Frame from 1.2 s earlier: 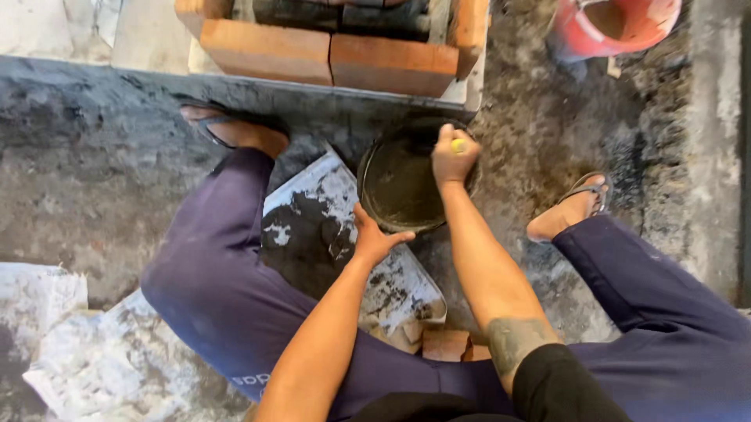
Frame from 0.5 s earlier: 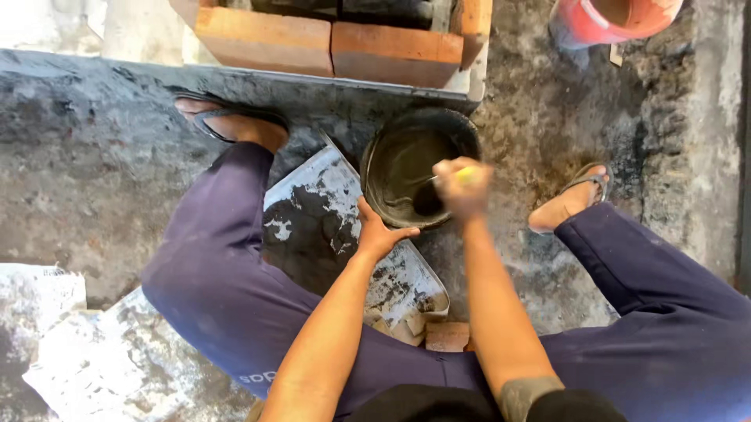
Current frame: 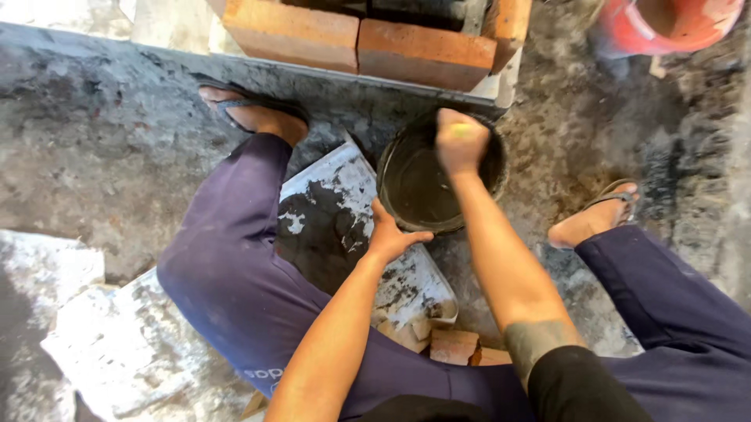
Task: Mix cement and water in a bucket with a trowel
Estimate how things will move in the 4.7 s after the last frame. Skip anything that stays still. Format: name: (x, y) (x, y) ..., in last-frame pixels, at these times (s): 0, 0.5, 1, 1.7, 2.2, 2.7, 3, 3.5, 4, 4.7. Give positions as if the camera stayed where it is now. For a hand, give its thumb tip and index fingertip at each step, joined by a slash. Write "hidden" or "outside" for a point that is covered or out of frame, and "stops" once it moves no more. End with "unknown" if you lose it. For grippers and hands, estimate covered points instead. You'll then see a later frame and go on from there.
black bucket of cement: (437, 172) (439, 170) (451, 159) (448, 169) (444, 168) (440, 169) (438, 168) (427, 184) (440, 168) (437, 169)
trowel with yellow and black handle: (455, 141) (460, 181) (427, 171) (427, 154) (498, 142) (466, 163) (461, 176) (473, 151) (495, 200) (540, 192)
left hand: (434, 234)/(379, 198) (434, 233)/(381, 195) (435, 238)/(384, 196) (434, 234)/(386, 201) (435, 233)/(381, 199) (429, 227)/(371, 188) (433, 231)/(370, 194) (421, 245)/(370, 203) (433, 239)/(378, 201) (401, 207)/(375, 195)
right hand: (454, 110)/(450, 130) (473, 150)/(472, 178) (416, 162)/(426, 183) (414, 144)/(419, 159) (497, 125)/(501, 156) (463, 150)/(465, 159) (496, 145)/(496, 150) (466, 140)/(476, 143) (540, 168)/(534, 198) (605, 181)/(582, 203)

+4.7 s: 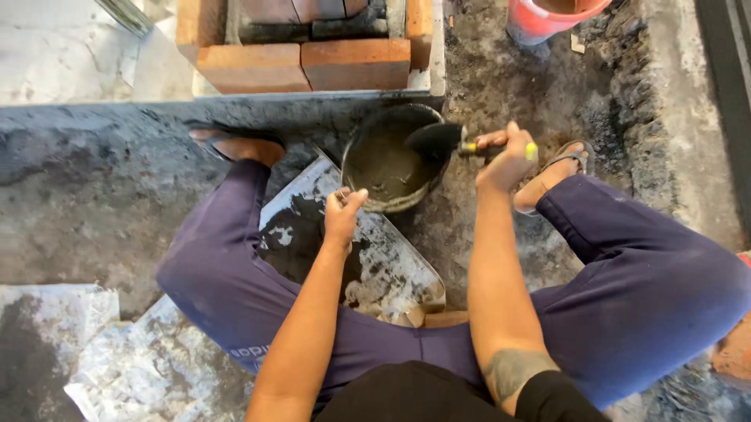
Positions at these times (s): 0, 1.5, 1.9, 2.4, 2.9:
black bucket of cement: (394, 158) (397, 124) (400, 96) (401, 116) (392, 87)
trowel with yellow and black handle: (466, 145) (500, 39) (458, 54) (475, 58) (475, 58)
left hand: (368, 194)/(347, 192) (386, 137)/(391, 129) (410, 110)/(417, 121) (385, 135)/(392, 153) (390, 107)/(372, 129)
right hand: (516, 127)/(505, 149) (498, 33)/(502, 33) (462, 69)/(467, 63) (477, 186)/(480, 188) (483, 180)/(471, 195)

